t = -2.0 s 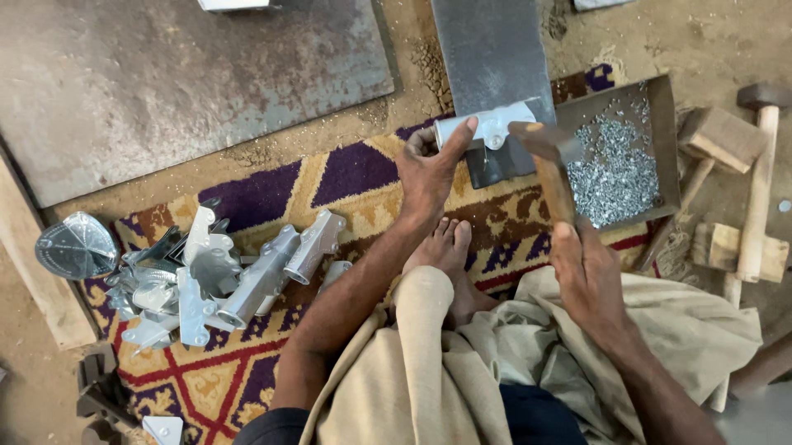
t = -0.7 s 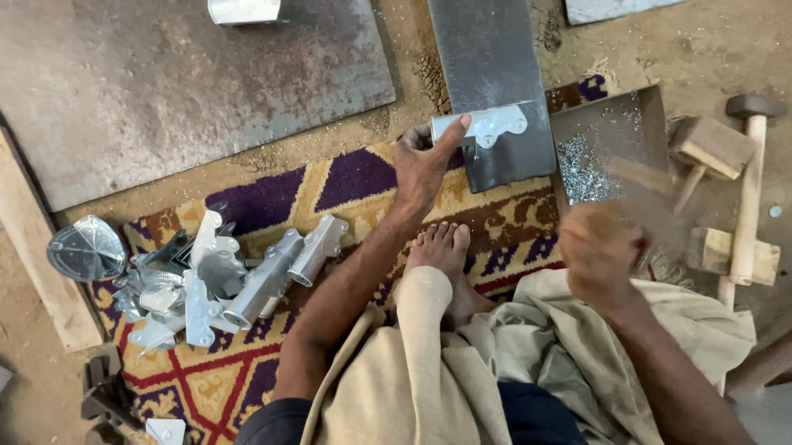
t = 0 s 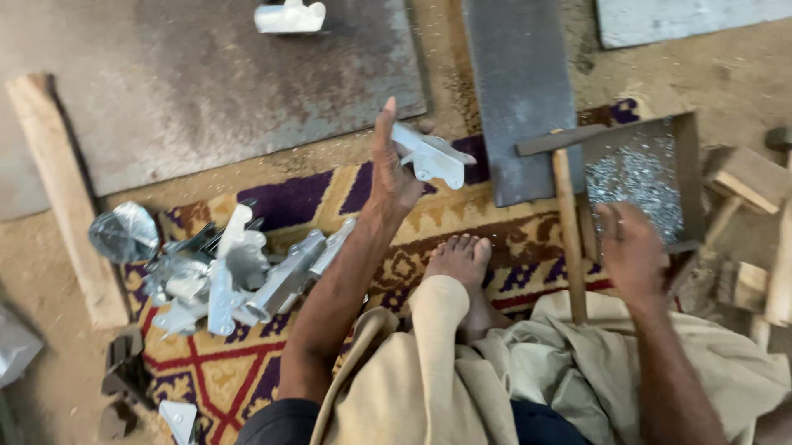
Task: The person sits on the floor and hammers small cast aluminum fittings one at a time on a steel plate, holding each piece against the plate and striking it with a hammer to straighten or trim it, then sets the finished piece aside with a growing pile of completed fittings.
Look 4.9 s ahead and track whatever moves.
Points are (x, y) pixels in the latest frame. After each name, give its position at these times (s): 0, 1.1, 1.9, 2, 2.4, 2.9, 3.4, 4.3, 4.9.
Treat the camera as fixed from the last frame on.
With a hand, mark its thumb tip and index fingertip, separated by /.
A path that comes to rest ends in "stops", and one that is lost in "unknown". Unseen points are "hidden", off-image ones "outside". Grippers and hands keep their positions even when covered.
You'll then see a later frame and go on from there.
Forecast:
wooden-handled cross-peen hammer: (566, 204) (566, 204) (587, 211) (578, 214) (547, 209) (581, 208) (569, 222) (558, 210) (558, 210)
aluminum tube fitting with lobed flanges: (429, 155) (446, 160) (492, 158) (492, 160) (493, 158) (495, 159) (494, 156) (432, 148) (452, 142)
left hand: (384, 114)/(413, 116) (442, 142)/(435, 138) (493, 142)/(476, 150) (495, 141)/(477, 151) (504, 140)/(481, 148) (503, 142)/(478, 148) (505, 141)/(476, 148) (426, 137)/(424, 134) (447, 139)/(446, 131)
right hand: (599, 215)/(600, 226) (529, 186)/(536, 178) (585, 245)/(579, 269) (582, 253)/(573, 277) (561, 252)/(556, 272) (571, 241)/(581, 252) (574, 258)/(573, 264) (609, 233)/(616, 231) (620, 204)/(626, 202)

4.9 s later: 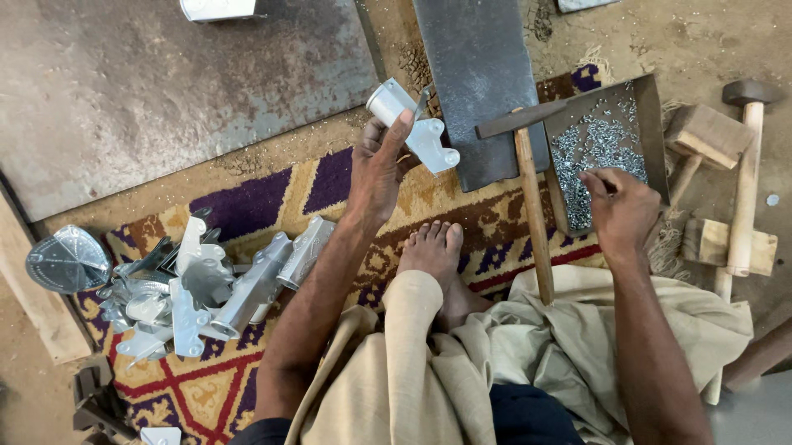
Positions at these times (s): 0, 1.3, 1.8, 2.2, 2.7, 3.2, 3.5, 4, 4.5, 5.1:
wooden-handled cross-peen hammer: (530, 185) (552, 191) (548, 190) (550, 192) (554, 200) (532, 185) (534, 185) (549, 188) (546, 184) (531, 175)
aluminum tube fitting with lobed flanges: (413, 126) (442, 126) (445, 125) (447, 123) (448, 121) (449, 118) (448, 120) (447, 119) (448, 120) (354, 118)
left hand: (407, 124)/(406, 115) (437, 125)/(426, 117) (443, 118)/(429, 117) (446, 115)/(431, 113) (450, 113)/(433, 115) (453, 110)/(435, 112) (453, 109)/(434, 111) (452, 111)/(435, 115) (452, 109)/(434, 104) (336, 105)/(350, 101)
right hand: (589, 173)/(594, 170) (558, 227)/(550, 253) (553, 230)/(554, 234) (554, 226)/(548, 232) (557, 231)/(547, 215) (543, 221)/(538, 244) (548, 221)/(539, 236) (540, 222)/(551, 228) (549, 224)/(546, 242) (533, 196)/(525, 222)

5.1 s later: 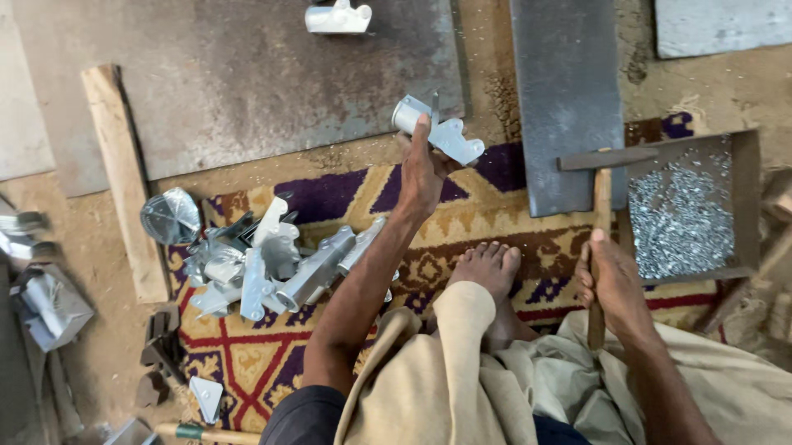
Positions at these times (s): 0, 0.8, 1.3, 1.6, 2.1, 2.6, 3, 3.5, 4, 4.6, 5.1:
wooden-handled cross-peen hammer: (601, 213) (608, 214) (600, 226) (600, 226) (600, 226) (600, 226) (637, 226) (631, 239) (635, 248) (636, 225) (611, 226)
aluminum tube fitting with lobed flanges: (437, 132) (356, 28) stops
aluminum tube fitting with lobed flanges: (363, 246) (363, 246) (374, 243) (393, 221) (434, 193) (465, 173) (518, 168) (524, 170) (525, 171) (520, 160) (521, 158)
left hand: (420, 119)/(431, 117) (365, 45)/(363, 38) (373, 276)/(364, 222) (390, 237)/(382, 210) (436, 209)/(426, 178) (450, 173)/(454, 177) (500, 163)/(506, 167) (512, 168)/(507, 170) (516, 167)/(507, 166) (513, 154)/(506, 152) (507, 153)/(501, 154)
right hand: (598, 235)/(585, 260) (612, 248)/(601, 267) (661, 252)/(662, 262) (680, 258)/(686, 263) (663, 227)/(723, 205) (568, 224)/(637, 199) (615, 267)/(608, 285) (631, 291)/(610, 310) (623, 280)/(611, 298) (621, 277)/(615, 298) (600, 259)/(593, 286)

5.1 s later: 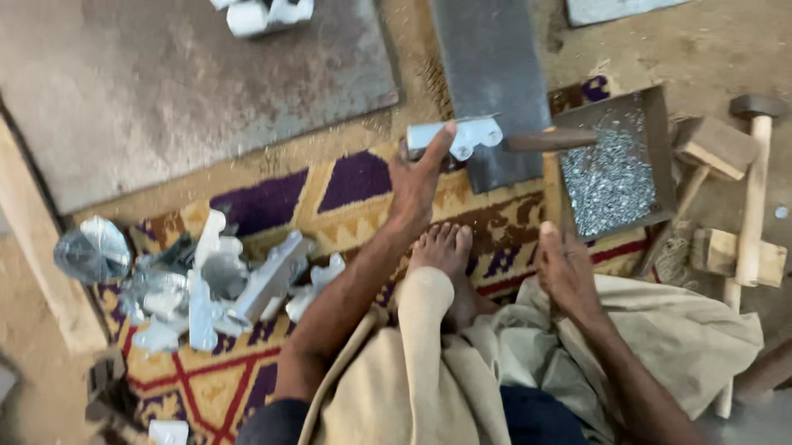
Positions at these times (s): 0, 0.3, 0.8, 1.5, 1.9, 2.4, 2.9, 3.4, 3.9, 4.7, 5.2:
wooden-handled cross-peen hammer: (551, 192) (540, 192) (540, 192) (540, 192) (556, 184) (560, 202) (535, 192) (660, 192) (540, 191) (542, 138) (542, 138)
aluminum tube fitting with lobed flanges: (454, 136) (417, 129) (410, 134) (423, 129) (458, 131) (480, 133) (484, 136) (485, 137) (457, 131) (419, 150) (432, 148)
left hand: (445, 134)/(440, 136) (406, 128)/(411, 127) (395, 130)/(404, 129) (394, 133)/(405, 132) (427, 139)/(427, 144) (452, 137)/(447, 144) (469, 142)/(449, 146) (468, 139)/(448, 144) (430, 128)/(428, 131) (409, 132)/(408, 128) (430, 127)/(421, 128)
right hand: (546, 224)/(544, 251) (568, 192)/(558, 201) (604, 202)/(609, 200) (493, 164)/(533, 116) (543, 217)/(555, 227) (560, 236)/(552, 257) (548, 233)/(545, 243) (605, 245)/(586, 247) (540, 223)/(528, 244) (623, 211)/(641, 202) (501, 162)/(540, 119)

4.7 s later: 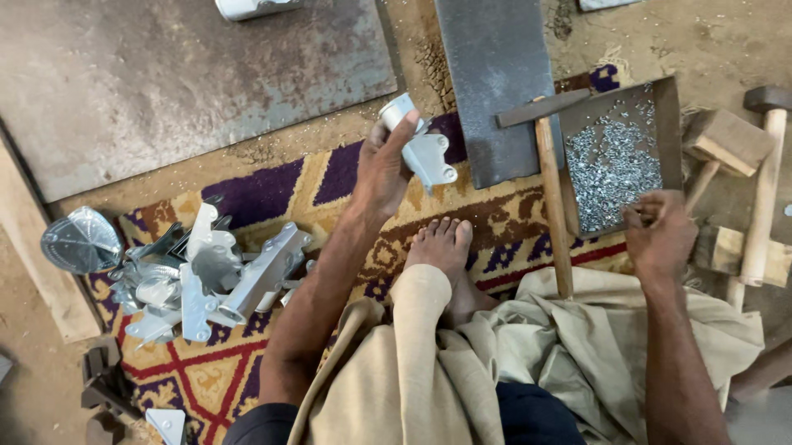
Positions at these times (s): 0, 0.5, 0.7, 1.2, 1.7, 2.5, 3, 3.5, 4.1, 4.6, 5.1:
wooden-handled cross-peen hammer: (552, 183) (552, 183) (552, 183) (572, 184) (530, 183) (549, 188) (607, 211) (545, 183) (554, 165) (554, 165) (542, 178)
aluminum tube fitting with lobed flanges: (418, 141) (432, 140) (435, 141) (468, 137) (470, 133) (471, 133) (470, 133) (416, 124) (411, 125) (421, 123) (448, 121)
left hand: (408, 123)/(407, 117) (430, 118)/(421, 117) (431, 117)/(420, 123) (468, 111)/(453, 124) (481, 112)/(455, 119) (482, 113)/(457, 125) (480, 109)/(455, 118) (399, 100)/(398, 94) (407, 122)/(404, 109) (413, 118)/(416, 108) (439, 121)/(431, 106)
right hand: (626, 206)/(646, 196) (503, 155)/(545, 111) (497, 173)/(559, 127) (570, 220)/(567, 243) (552, 223)/(548, 246) (546, 216)/(554, 235) (567, 238)/(554, 229) (553, 192)/(544, 211) (612, 204)/(624, 198) (520, 159)/(564, 118) (530, 202)/(562, 185)

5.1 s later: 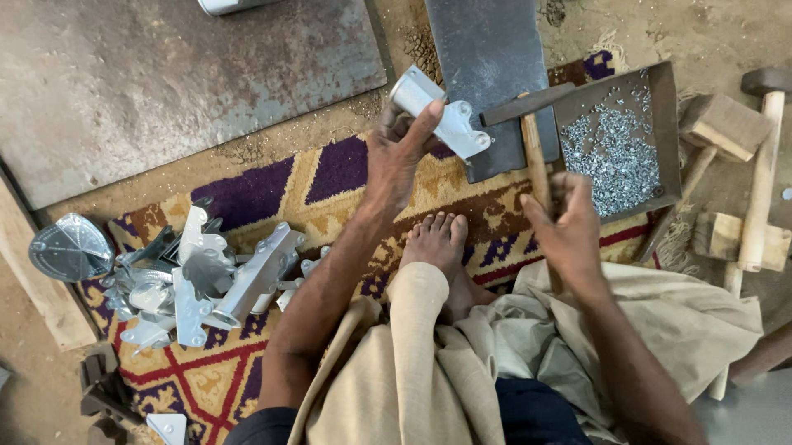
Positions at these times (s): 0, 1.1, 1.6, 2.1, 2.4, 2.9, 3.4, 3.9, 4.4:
wooden-handled cross-peen hammer: (537, 171) (559, 186) (539, 188) (539, 165) (543, 168) (542, 180) stops
aluminum tube fitting with lobed flanges: (441, 114) (454, 109) (456, 110) (324, 76) (259, 24) hidden hidden hidden (233, 12)
long aluminum tube fitting: (259, 274) (259, 274) (259, 274) (259, 274) (259, 274) (259, 274) (272, 256) (350, 228) (373, 218)
left hand: (431, 114)/(422, 98) (462, 104)/(442, 106) (464, 107)/(441, 104) (305, 69)/(309, 74) (253, 10)/(259, 11) (326, 196)/(304, 167) (293, 266)/(276, 231) (373, 234)/(341, 174) (369, 237)/(363, 201)
right hand: (526, 194)/(558, 176) (541, 215)/(556, 218) (549, 224)/(551, 246) (535, 184)/(533, 207) (531, 191)/(533, 209) (469, 212)/(448, 196) (554, 195)/(547, 186) (625, 210)/(635, 205) (539, 154)/(580, 115)

